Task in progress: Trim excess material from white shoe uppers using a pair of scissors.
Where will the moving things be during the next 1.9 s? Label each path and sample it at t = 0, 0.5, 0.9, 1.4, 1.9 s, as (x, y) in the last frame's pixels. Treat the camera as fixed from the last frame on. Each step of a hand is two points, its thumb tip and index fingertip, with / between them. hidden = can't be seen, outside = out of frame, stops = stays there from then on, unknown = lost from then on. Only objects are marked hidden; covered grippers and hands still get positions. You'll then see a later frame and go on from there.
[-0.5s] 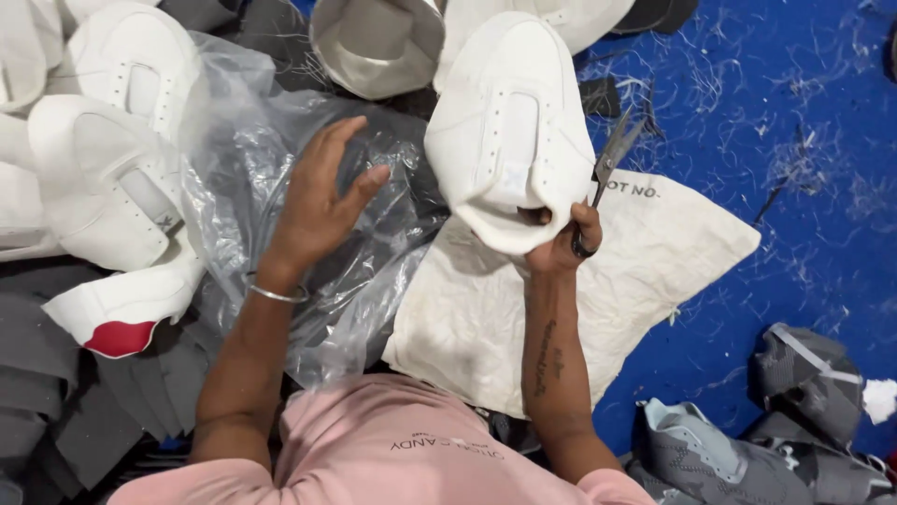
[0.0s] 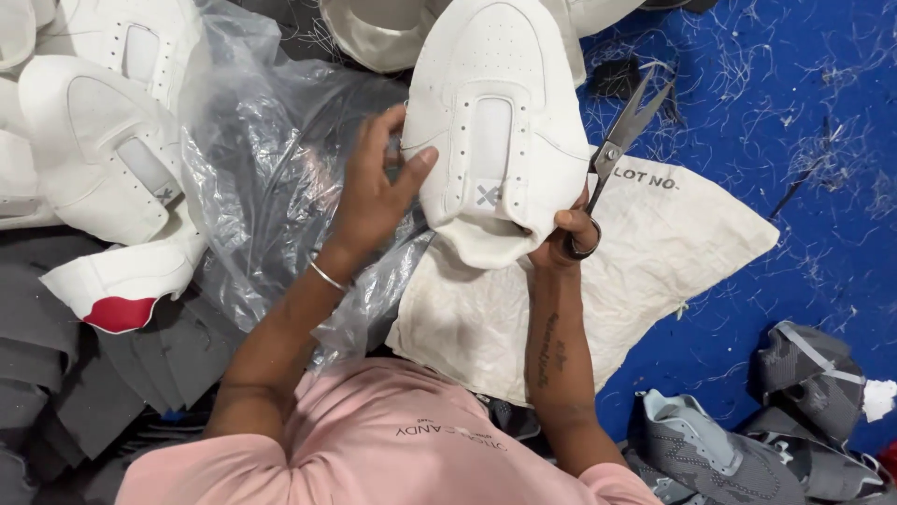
white shoe upper: (495, 126) (499, 103) (478, 119) (477, 118) (349, 53)
black-handled metal scissors: (607, 159) (583, 164) (558, 158) (556, 160) (488, 181)
left hand: (432, 154)/(417, 113) (482, 200)/(467, 155) (445, 153)/(449, 176) (453, 172)/(441, 186) (423, 159)/(401, 122)
right hand: (561, 215)/(545, 139) (511, 207)/(525, 150) (496, 218)/(498, 151) (493, 216)/(499, 152) (468, 194)/(498, 164)

